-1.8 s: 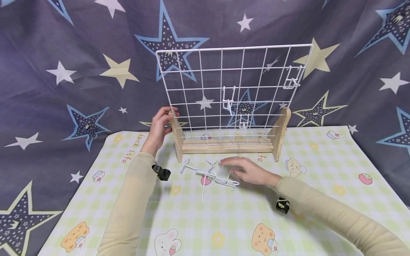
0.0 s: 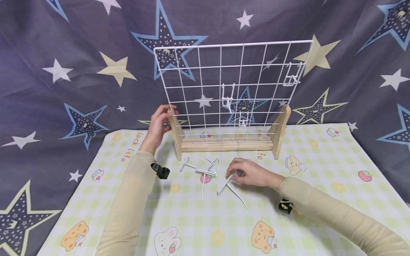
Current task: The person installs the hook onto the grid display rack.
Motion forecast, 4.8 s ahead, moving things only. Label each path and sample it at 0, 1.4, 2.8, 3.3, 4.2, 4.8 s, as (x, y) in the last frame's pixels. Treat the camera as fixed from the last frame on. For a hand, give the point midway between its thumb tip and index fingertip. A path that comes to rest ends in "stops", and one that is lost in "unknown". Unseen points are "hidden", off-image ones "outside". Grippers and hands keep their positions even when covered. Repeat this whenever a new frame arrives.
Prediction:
long white metal hook: (229, 186) (230, 181) (242, 159) (246, 153) (258, 144) (263, 131)
right hand: (224, 177) (227, 174) (240, 157) (245, 153) (257, 145) (261, 133)

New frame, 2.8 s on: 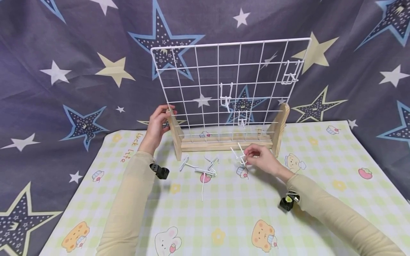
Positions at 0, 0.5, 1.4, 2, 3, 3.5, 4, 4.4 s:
long white metal hook: (242, 159) (246, 152) (257, 143) (262, 130) (266, 108) (265, 108) (263, 112) (261, 109)
right hand: (239, 156) (245, 152) (256, 144) (260, 132) (262, 111) (261, 111) (260, 115) (260, 121)

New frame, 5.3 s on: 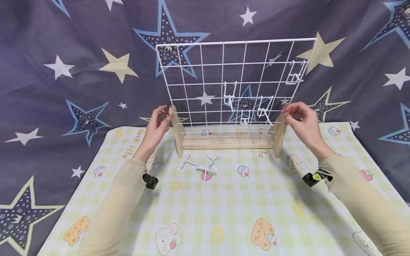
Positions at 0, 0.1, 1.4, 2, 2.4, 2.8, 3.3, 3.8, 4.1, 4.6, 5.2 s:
left hand: (163, 111) (160, 117) (176, 157) (179, 156) (189, 151) (201, 153) (208, 158) (208, 159) (207, 156) (203, 158) (203, 158)
right hand: (280, 112) (284, 109) (281, 103) stops

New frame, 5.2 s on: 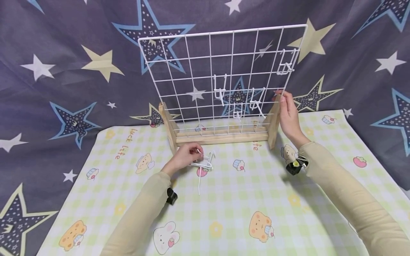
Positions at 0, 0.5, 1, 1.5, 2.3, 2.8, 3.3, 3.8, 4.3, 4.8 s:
small white metal hook: (206, 156) (203, 155) (205, 150) (207, 144) (200, 133) (201, 123) (202, 115) (202, 112) (204, 112) (205, 115)
left hand: (198, 155) (196, 150) (195, 146) (196, 145) (190, 137) (190, 128) (192, 119) (194, 115) (198, 116) (200, 122)

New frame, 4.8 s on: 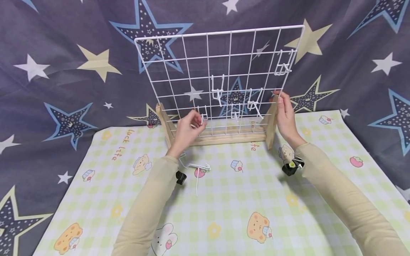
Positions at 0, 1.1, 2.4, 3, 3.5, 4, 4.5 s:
long white metal hook: (199, 171) (199, 171) (198, 168) (201, 165) (200, 164) (200, 160) (199, 156)
left hand: (198, 123) (177, 138) (189, 164) (192, 163) (194, 162) (191, 159) (191, 155)

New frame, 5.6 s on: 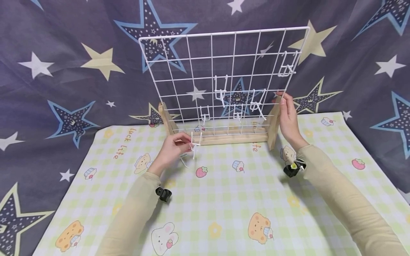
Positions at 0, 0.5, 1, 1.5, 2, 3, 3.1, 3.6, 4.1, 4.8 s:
long white metal hook: (195, 143) (186, 131) (186, 116) (186, 114) (187, 108) stops
left hand: (187, 143) (178, 131) (178, 116) (178, 114) (179, 108) (178, 108) (178, 108) (177, 113) (177, 138) (172, 147)

